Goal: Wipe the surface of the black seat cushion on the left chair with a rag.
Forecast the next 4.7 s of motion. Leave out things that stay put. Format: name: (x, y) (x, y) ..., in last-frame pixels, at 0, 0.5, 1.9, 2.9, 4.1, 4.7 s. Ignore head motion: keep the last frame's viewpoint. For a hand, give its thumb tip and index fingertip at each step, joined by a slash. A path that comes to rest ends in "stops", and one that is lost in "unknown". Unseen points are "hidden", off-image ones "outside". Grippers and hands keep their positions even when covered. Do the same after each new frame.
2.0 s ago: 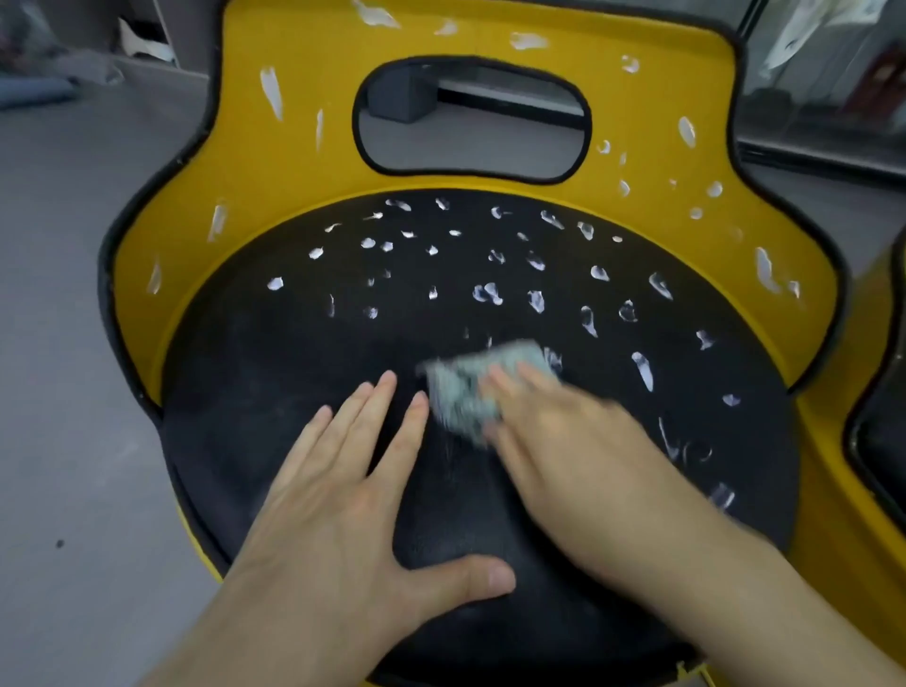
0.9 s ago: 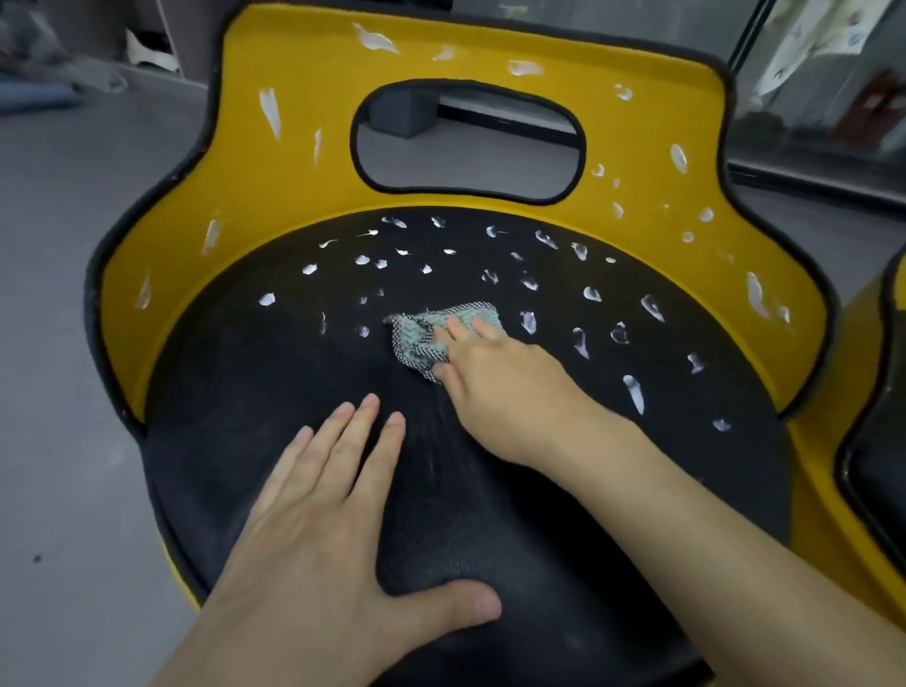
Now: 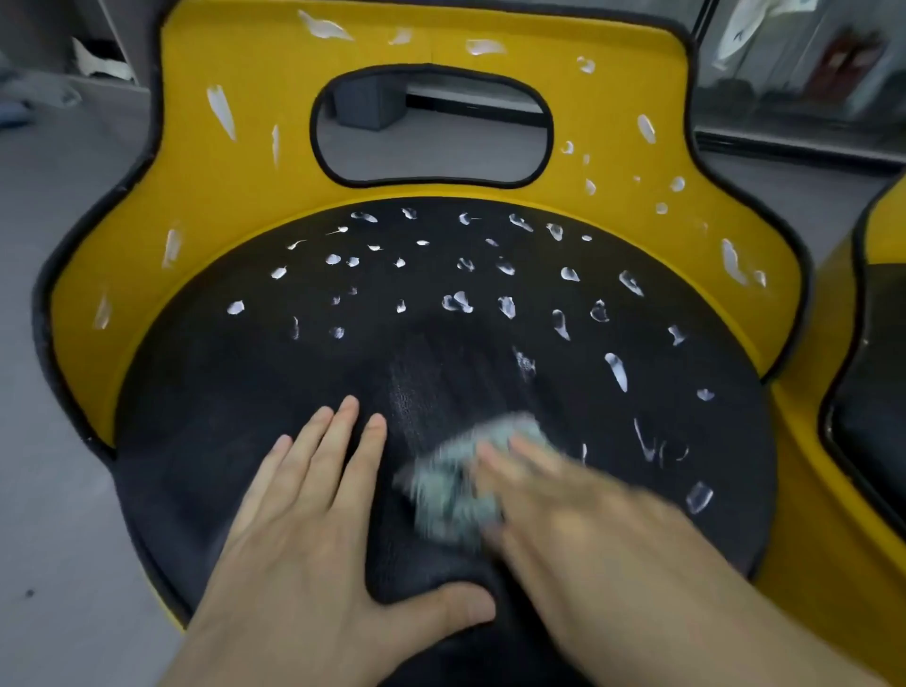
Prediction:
light green mesh rag: (470, 476) (525, 461) (419, 434) (562, 412) (660, 449) (650, 431)
left hand: (490, 592)/(381, 449) (487, 584)/(380, 442) (496, 602)/(378, 399) (590, 649)/(518, 424) (680, 636)/(595, 405) (700, 616)/(608, 399)
right hand: (486, 493)/(454, 480) (528, 487)/(521, 472) (432, 487)/(432, 467) (571, 444)/(558, 404) (701, 494)/(669, 442) (673, 488)/(649, 438)

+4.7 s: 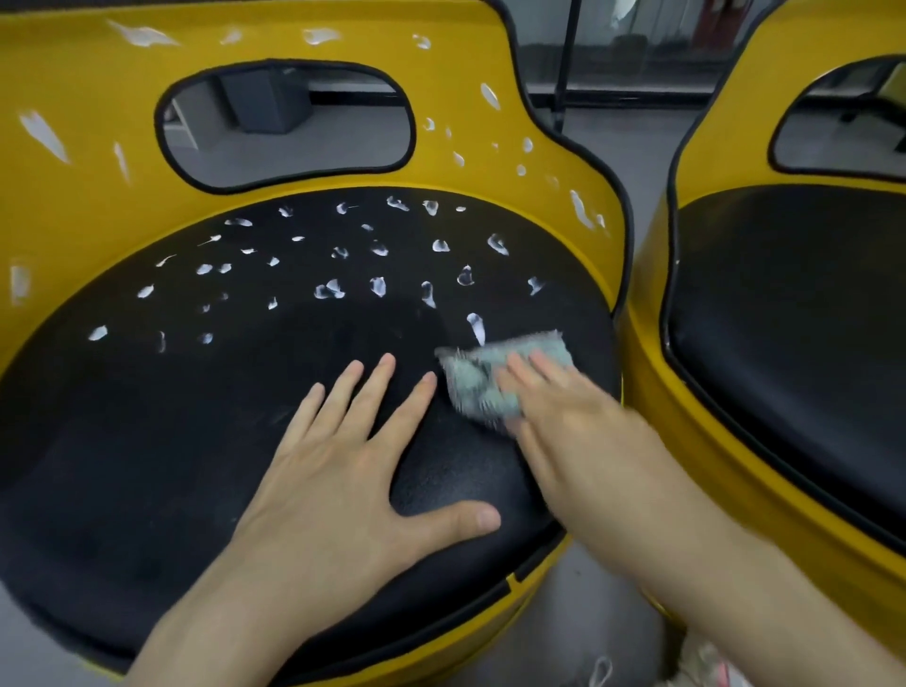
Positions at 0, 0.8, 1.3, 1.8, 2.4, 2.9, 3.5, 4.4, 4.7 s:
light green mesh rag: (500, 375) (464, 338) (456, 317) (436, 310) (411, 273) (410, 269) (443, 268) (413, 225) (418, 294)
left hand: (500, 519)/(439, 353) (498, 434)/(420, 307) (497, 438)/(419, 306) (495, 435)/(413, 301) (494, 431)/(402, 297) (489, 414)/(387, 296) (477, 405)/(382, 298) (479, 400)/(379, 286) (475, 395)/(398, 355)
right hand: (516, 421)/(506, 382) (463, 346)/(452, 324) (456, 321)/(460, 316) (438, 316)/(435, 301) (415, 281)/(422, 278) (413, 282)/(421, 275) (448, 280)/(455, 284) (424, 230)/(441, 247) (422, 301)/(425, 299)

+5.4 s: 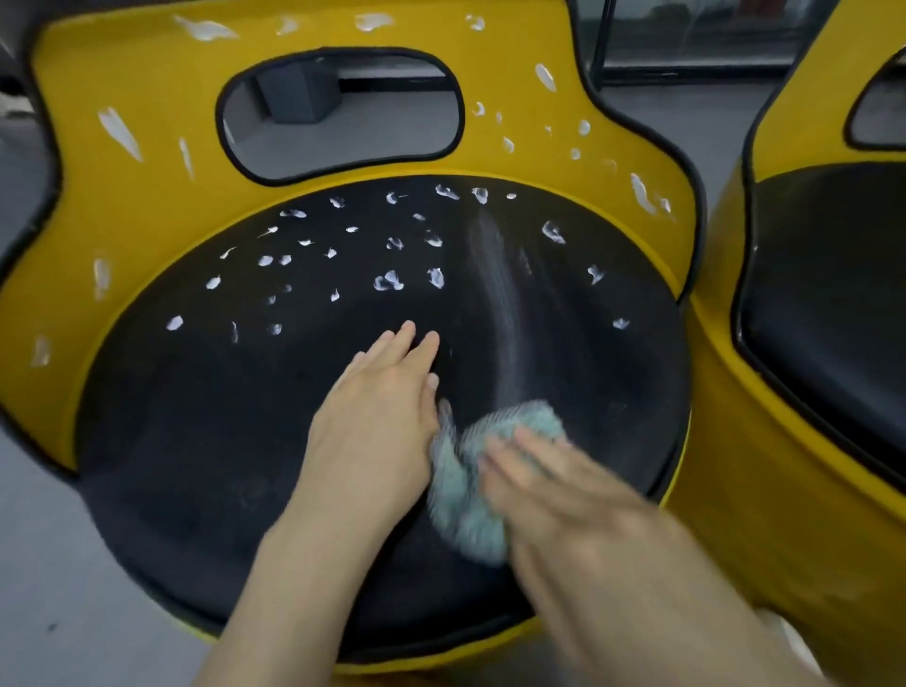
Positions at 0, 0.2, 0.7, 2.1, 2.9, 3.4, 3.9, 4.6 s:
light green mesh rag: (487, 475) (501, 471) (620, 366) (533, 226) (568, 279) (550, 253) (552, 235) (569, 285)
left hand: (422, 360)/(430, 306) (426, 371)/(435, 320) (608, 381)/(565, 265) (593, 352)/(537, 253) (588, 351)/(527, 245) (584, 347)/(520, 246) (581, 354)/(522, 254) (577, 373)/(512, 261)
right hand: (530, 503)/(481, 463) (562, 483)/(498, 453) (624, 424)/(604, 383) (548, 230)/(549, 241) (580, 294)/(547, 274) (563, 268)/(536, 247) (563, 247)/(551, 222) (580, 298)/(552, 269)

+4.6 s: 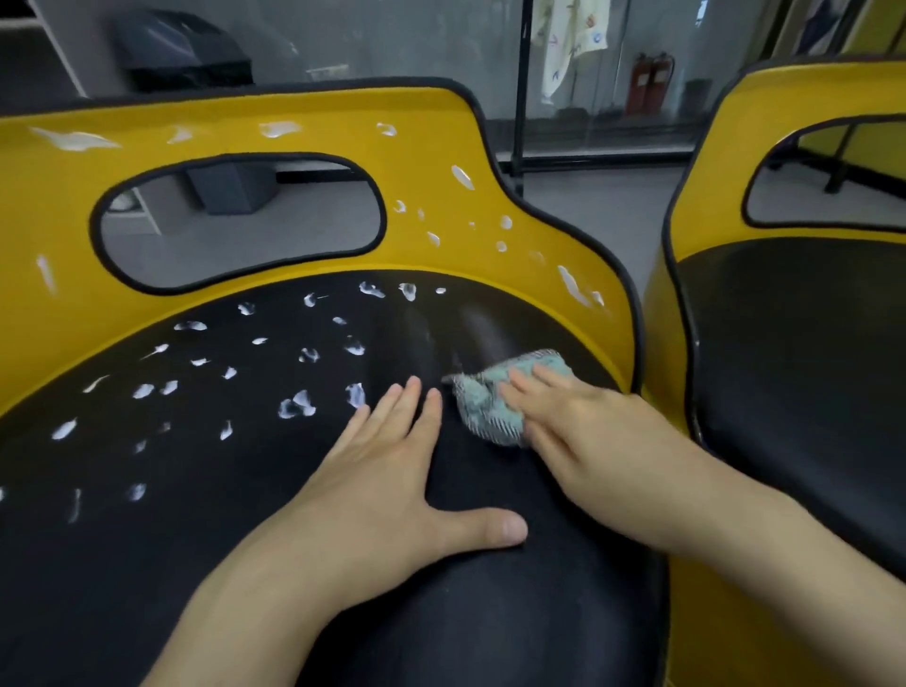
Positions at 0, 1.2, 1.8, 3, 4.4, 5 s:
light green mesh rag: (507, 398) (513, 549) (384, 361) (305, 359) (285, 338) (313, 336)
left hand: (528, 532)/(441, 371) (499, 627)/(430, 428) (369, 529)/(287, 394) (364, 525)/(244, 399) (345, 529)/(236, 398) (348, 528)/(236, 402)
right hand: (520, 414)/(487, 379) (568, 608)/(508, 542) (407, 362)/(386, 344) (319, 372)/(303, 354) (307, 344)/(306, 347) (332, 337)/(332, 343)

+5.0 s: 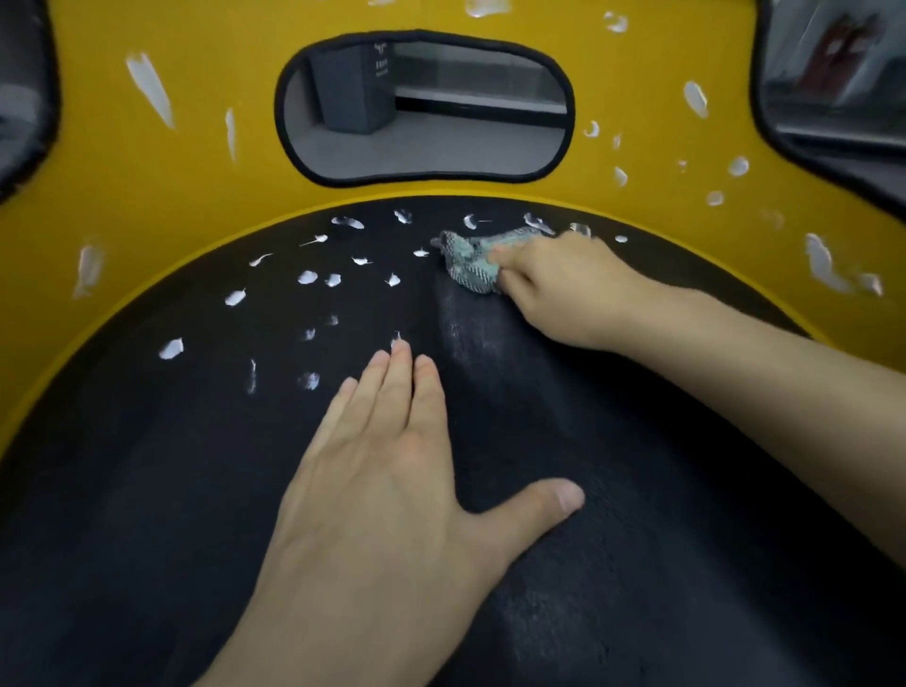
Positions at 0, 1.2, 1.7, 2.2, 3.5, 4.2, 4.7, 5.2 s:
light green mesh rag: (484, 259) (399, 306) (382, 295) (315, 264) (327, 284) (300, 276) (273, 299) (230, 304)
left hand: (596, 490)/(434, 308) (554, 440)/(428, 382) (554, 430)/(437, 437) (556, 522)/(428, 424) (542, 452)/(449, 357) (319, 478)/(204, 477) (301, 478)/(173, 361) (313, 468)/(183, 446)
right hand: (510, 265)/(498, 273) (426, 311)/(387, 296) (403, 299)/(369, 290) (335, 269)/(306, 258) (354, 283)/(315, 277) (321, 285)/(298, 261) (292, 307)/(259, 275) (254, 309)/(223, 289)

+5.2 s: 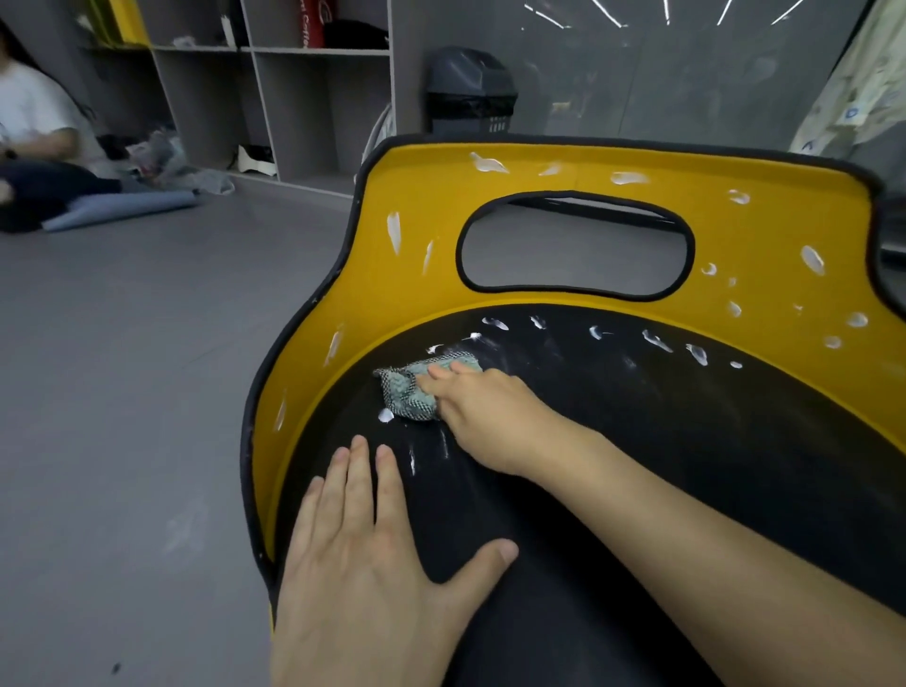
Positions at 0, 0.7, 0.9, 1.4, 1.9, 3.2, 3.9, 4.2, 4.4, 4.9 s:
light green mesh rag: (423, 385) (412, 447) (390, 426) (392, 425) (415, 445) (408, 352) (416, 371) (453, 429) (446, 422) (464, 443)
left hand: (504, 530)/(383, 490) (495, 538)/(368, 466) (497, 542)/(363, 472) (503, 539)/(369, 470) (496, 540)/(374, 468) (497, 524)/(373, 489) (523, 535)/(389, 424) (508, 520)/(385, 402) (509, 530)/(383, 398) (513, 520)/(381, 393)
right hand: (443, 393)/(416, 372) (432, 462)/(394, 449) (421, 429)/(374, 416) (414, 429)/(375, 416) (433, 459)/(395, 443) (430, 356)/(407, 346) (440, 376)/(407, 360) (475, 443)/(436, 415) (452, 454)/(431, 408) (482, 488)/(445, 432)

